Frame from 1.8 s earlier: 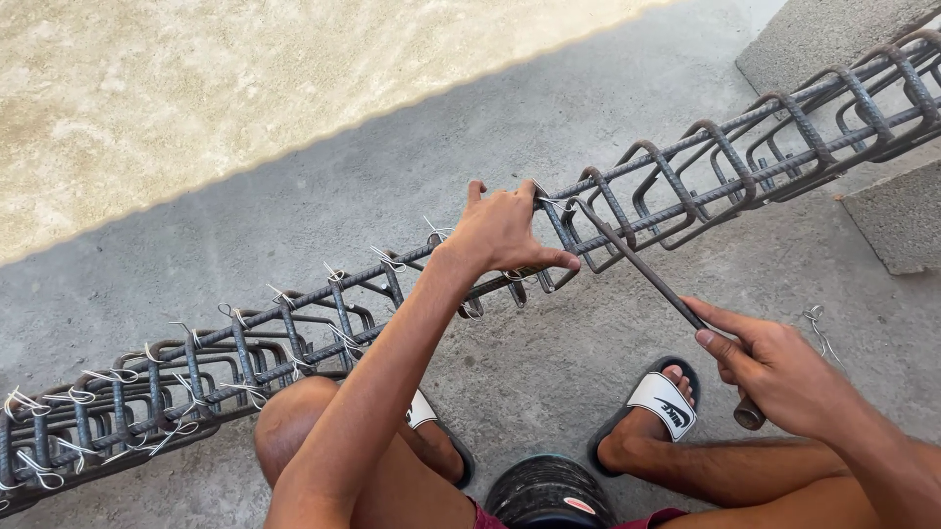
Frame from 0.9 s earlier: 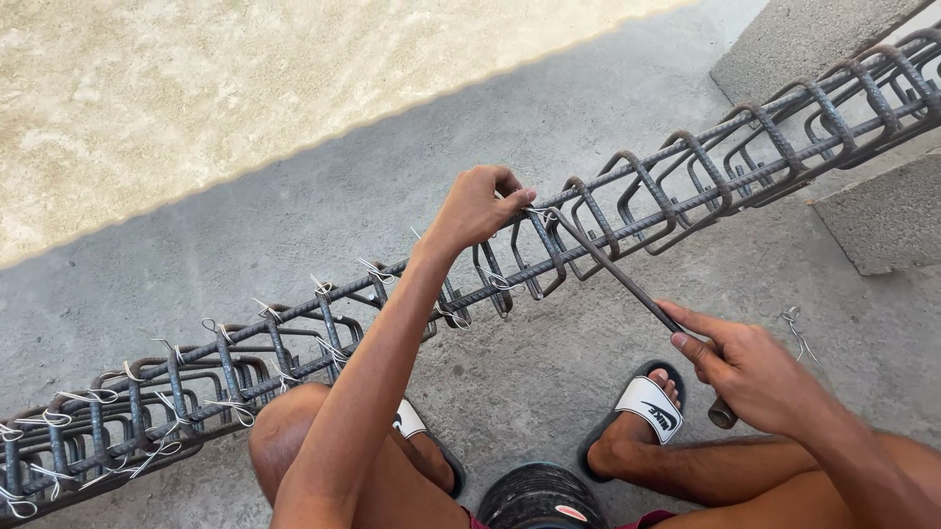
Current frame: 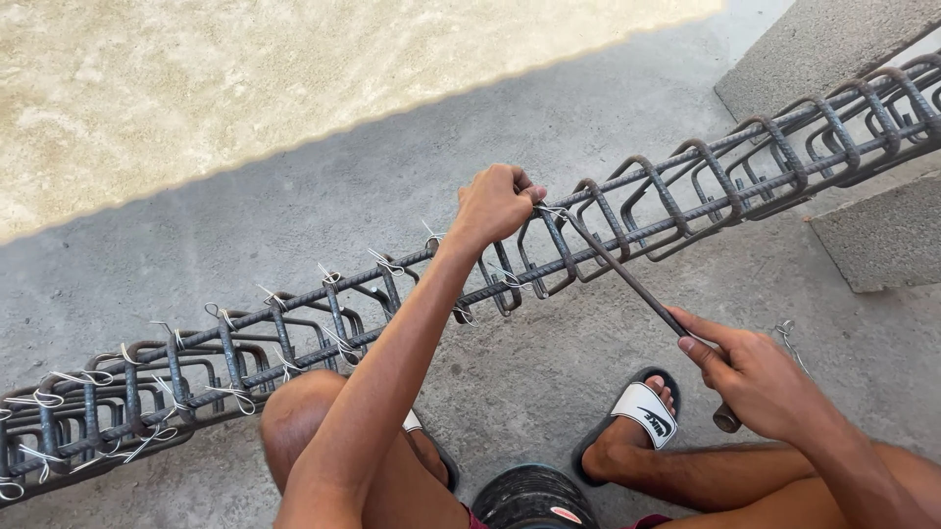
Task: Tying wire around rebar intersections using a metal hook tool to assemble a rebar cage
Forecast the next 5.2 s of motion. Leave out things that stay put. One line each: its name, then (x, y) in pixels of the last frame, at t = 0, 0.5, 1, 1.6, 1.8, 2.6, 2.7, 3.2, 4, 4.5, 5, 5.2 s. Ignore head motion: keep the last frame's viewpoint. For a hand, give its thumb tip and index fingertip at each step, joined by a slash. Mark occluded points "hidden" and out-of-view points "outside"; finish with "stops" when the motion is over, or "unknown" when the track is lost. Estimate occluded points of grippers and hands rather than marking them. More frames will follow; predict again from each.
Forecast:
metal rebar tying hook: (644, 294) (645, 289) (658, 286) (669, 278) (681, 264) (645, 182) (617, 215) (644, 197) (577, 203) (534, 225) (575, 289) (548, 304)
left hand: (542, 188)/(533, 204) (552, 193)/(538, 195) (549, 195)/(535, 201) (561, 201)/(533, 198) (568, 230)/(532, 199) (590, 300)/(574, 258) (609, 289)/(601, 243) (604, 277)/(589, 227) (469, 252)/(459, 229) (497, 277)/(492, 249) (504, 292)/(500, 273) (499, 289)/(496, 275)
right hand: (685, 344)/(668, 317) (677, 344)/(668, 313) (691, 348)/(678, 312) (699, 339)/(693, 303) (707, 339)/(696, 287) (669, 289)/(669, 216) (652, 307)/(640, 232) (669, 295)/(664, 216) (576, 299)/(585, 225) (567, 296)/(550, 231) (598, 379)/(586, 302) (584, 386)/(565, 311)

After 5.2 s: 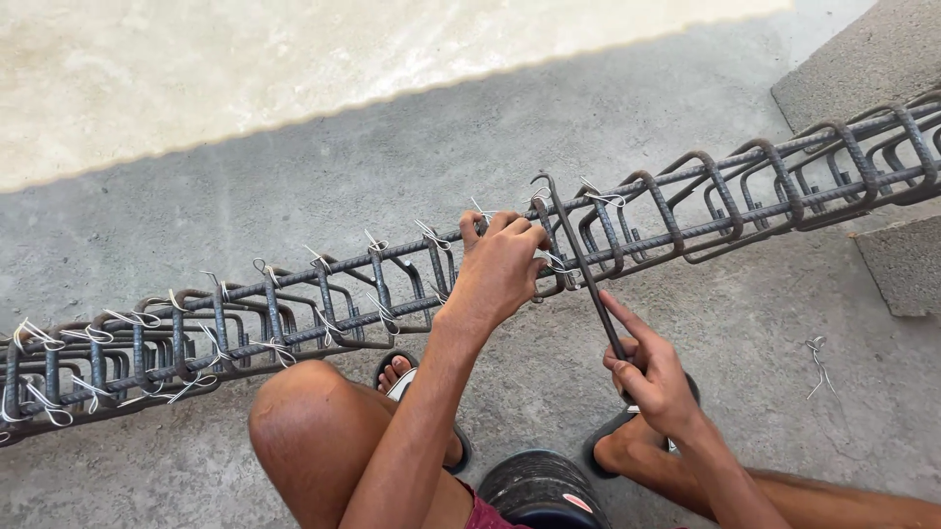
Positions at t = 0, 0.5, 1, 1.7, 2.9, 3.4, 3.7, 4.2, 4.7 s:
metal rebar tying hook: (591, 285) (598, 314) (667, 254) (680, 243) (562, 265) (567, 250) (524, 336) (495, 321) (566, 374)
left hand: (543, 266)/(542, 251) (517, 237)/(523, 227) (554, 270)/(551, 258) (539, 249)/(533, 225) (451, 315)/(444, 278) (340, 255)/(317, 250) (426, 276)/(418, 224) (445, 313)/(440, 218) (462, 287)/(441, 293)
right hand: (621, 369)/(607, 294) (626, 378)/(605, 302) (689, 346)/(680, 268) (705, 346)/(689, 263) (576, 374)/(573, 289) (604, 398)/(562, 292) (530, 423)/(513, 388) (504, 393)/(488, 378) (637, 491)/(618, 389)

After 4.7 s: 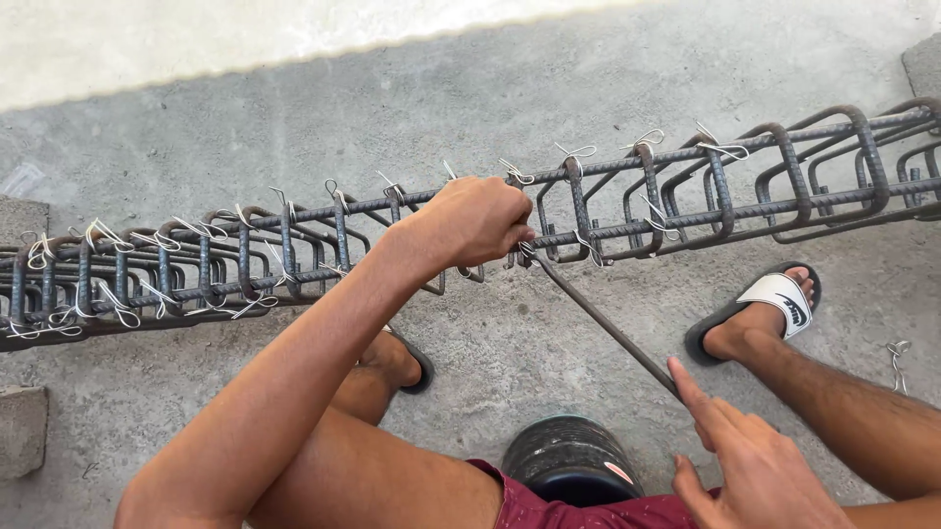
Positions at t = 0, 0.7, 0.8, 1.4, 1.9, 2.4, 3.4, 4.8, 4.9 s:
metal rebar tying hook: (625, 341) (642, 320) (633, 325) (629, 331) (611, 336) (557, 345) (574, 324) stops
left hand: (531, 233)/(507, 237) (535, 227)/(510, 236) (535, 228)/(508, 236) (520, 225)/(507, 236) (469, 197)/(456, 196) (459, 241)/(442, 224) (454, 233)/(447, 263) (451, 232)/(440, 244) (450, 234)/(429, 244)
right hand: (687, 468)/(681, 363) (713, 421)/(703, 346) (699, 417)/(691, 343) (691, 436)/(680, 351) (631, 440)/(627, 361) (589, 445)/(586, 368) (678, 433)/(628, 331) (647, 437)/(628, 342) (648, 450)/(630, 363)

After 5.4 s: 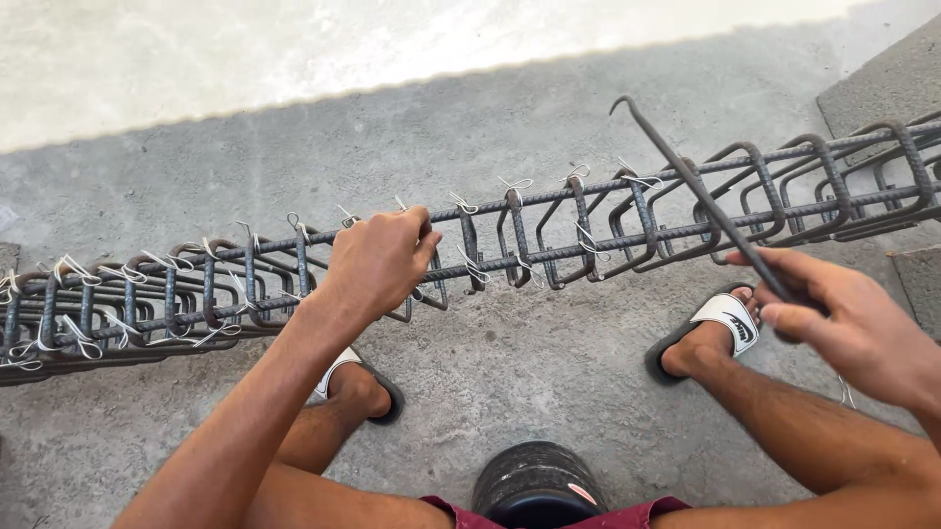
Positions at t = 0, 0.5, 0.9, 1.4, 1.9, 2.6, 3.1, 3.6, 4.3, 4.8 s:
metal rebar tying hook: (701, 193) (724, 203) (745, 199) (754, 207) (758, 220) (773, 223) (774, 245) (766, 292) (741, 306) (782, 261)
left hand: (434, 231)/(416, 243) (616, 180)/(599, 150) (641, 180)/(615, 178) (667, 192)/(608, 182) (646, 190)/(615, 183) (658, 174)/(610, 182) (636, 159)/(611, 168) (626, 164)/(614, 173) (619, 163)/(605, 171) (561, 159)/(574, 169)
right hand: (770, 319)/(734, 267) (785, 270)/(767, 262) (814, 274)/(806, 250) (828, 284)/(821, 255) (835, 291)/(824, 264) (860, 299)/(843, 262) (873, 328)/(843, 285) (879, 389)/(840, 330) (819, 420)/(806, 344) (873, 355)/(839, 302)

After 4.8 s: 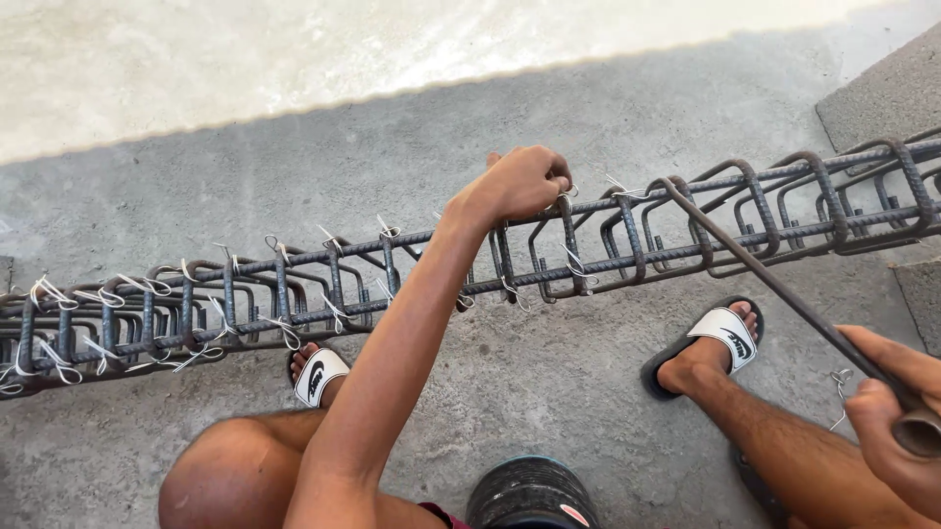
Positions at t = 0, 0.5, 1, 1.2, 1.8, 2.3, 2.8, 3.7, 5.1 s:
metal rebar tying hook: (779, 289) (741, 259) (709, 296) (681, 305) (660, 322) (654, 314) (679, 310) (708, 286) (725, 287)
left hand: (554, 179)/(568, 188) (568, 209)/(574, 199) (576, 206)/(558, 204) (573, 204)/(550, 208) (566, 201)/(555, 205) (568, 195)/(556, 203) (564, 193)/(566, 192) (584, 210)/(567, 211) (595, 274)/(569, 241)
right hand: (872, 392)/(838, 335) (832, 354)/(803, 301) (811, 385)/(778, 334) (780, 395)/(754, 345) (728, 440)/(720, 367) (724, 433)/(717, 366) (759, 398)/(745, 361) (780, 385)/(775, 335) (798, 384)/(786, 334)

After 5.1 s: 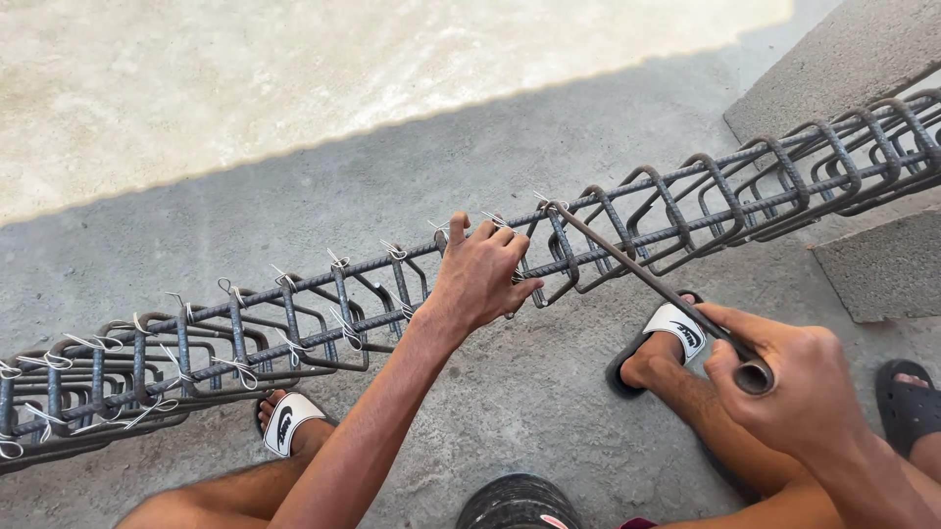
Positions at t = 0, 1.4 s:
metal rebar tying hook: (651, 279) (676, 271)
left hand: (543, 285)/(515, 257) (564, 204)/(551, 203)
right hand: (723, 356)/(707, 313) (764, 351)/(738, 300)

